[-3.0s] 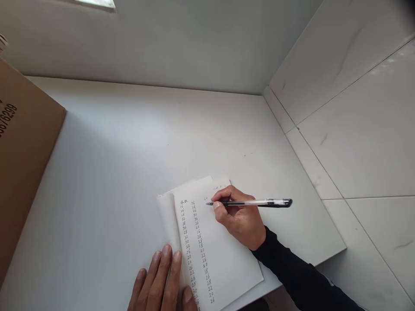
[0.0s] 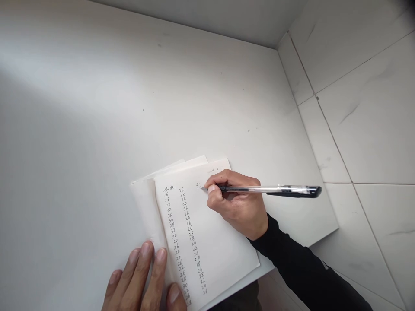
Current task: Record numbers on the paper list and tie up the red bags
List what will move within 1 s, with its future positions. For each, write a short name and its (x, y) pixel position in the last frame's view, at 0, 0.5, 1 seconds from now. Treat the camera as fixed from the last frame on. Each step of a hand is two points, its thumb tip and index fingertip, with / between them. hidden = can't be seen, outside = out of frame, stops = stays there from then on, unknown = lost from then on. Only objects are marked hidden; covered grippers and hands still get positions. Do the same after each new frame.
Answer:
black and clear pen: (263, 189) (263, 190) (259, 163)
right hand: (212, 191)/(208, 194) (214, 190)/(208, 192) (242, 173)/(267, 194)

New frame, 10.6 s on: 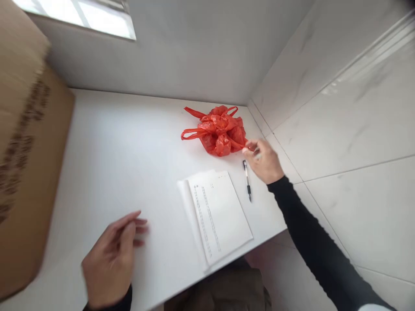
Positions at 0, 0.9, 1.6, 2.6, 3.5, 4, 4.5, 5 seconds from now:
black and clear pen: (247, 181) (264, 180) (247, 184) (248, 184) (251, 165) (249, 163) (247, 162) (245, 160)
red plastic bag: (219, 141) (219, 141) (219, 141) (219, 141) (219, 141) (214, 137) (247, 165) (221, 229)
left hand: (136, 227)/(140, 217) (155, 196)/(153, 193) (175, 162)/(181, 160) (175, 161)/(180, 159) (177, 159)/(175, 161) (164, 178)/(159, 172) (191, 204)/(185, 184) (215, 246)/(220, 226)
right hand: (243, 156)/(246, 149) (254, 178)/(252, 178) (220, 188)/(219, 185) (220, 188)/(219, 185) (251, 162)/(252, 167) (223, 137)/(223, 133) (291, 150)/(285, 147) (247, 229)/(245, 223)

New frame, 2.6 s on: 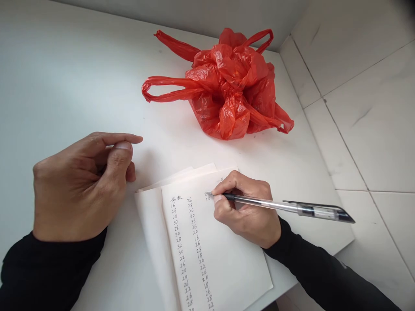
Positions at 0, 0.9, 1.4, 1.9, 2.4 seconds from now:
black and clear pen: (280, 206) (285, 160) (284, 158) (282, 155) (280, 153)
red plastic bag: (227, 105) (227, 105) (214, 96) hidden (216, 302)
left hand: (126, 148)/(140, 143) (111, 146)/(119, 149) (57, 205)/(62, 180) (158, 239)/(138, 205) outside
right hand: (220, 203)/(218, 201) (286, 153)/(283, 162) (236, 92)/(236, 82) unknown

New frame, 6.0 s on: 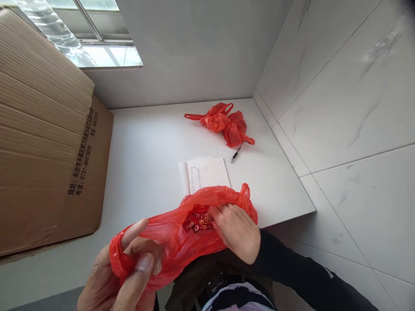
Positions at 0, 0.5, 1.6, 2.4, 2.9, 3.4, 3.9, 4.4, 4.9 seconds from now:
red plastic bag: (191, 229) (192, 232) (192, 233) (193, 233) (202, 231) (205, 245) (251, 293) outside (199, 295)
left hand: (148, 252)/(141, 228) (148, 256)/(144, 227) (152, 253)/(138, 228) (158, 254)/(140, 230) (160, 256)/(146, 230) (155, 275)/(137, 255) (176, 287)/(184, 254) (229, 266)/(225, 296) (201, 256)/(210, 261)
right hand: (218, 219)/(212, 219) (217, 226)/(209, 217) (221, 226)/(210, 216) (206, 218)/(192, 208) (229, 212)/(221, 212) (257, 236)/(237, 220) (301, 253)/(292, 232) (239, 258)/(212, 247) (217, 253)/(191, 238)

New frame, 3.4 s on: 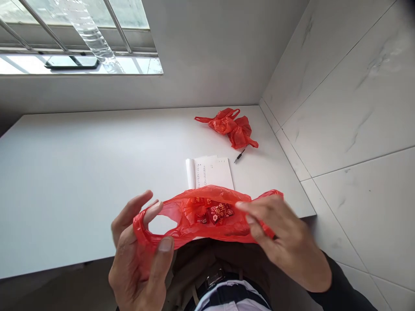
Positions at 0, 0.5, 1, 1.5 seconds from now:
red plastic bag: (209, 216) (242, 238) (227, 267) (203, 242)
left hand: (169, 232)/(160, 209) (188, 228)/(195, 208) (227, 217)/(222, 244) (206, 218)/(213, 222)
right hand: (253, 218)/(237, 203) (282, 215)/(275, 198) (235, 217)/(215, 202) (218, 215)/(200, 199)

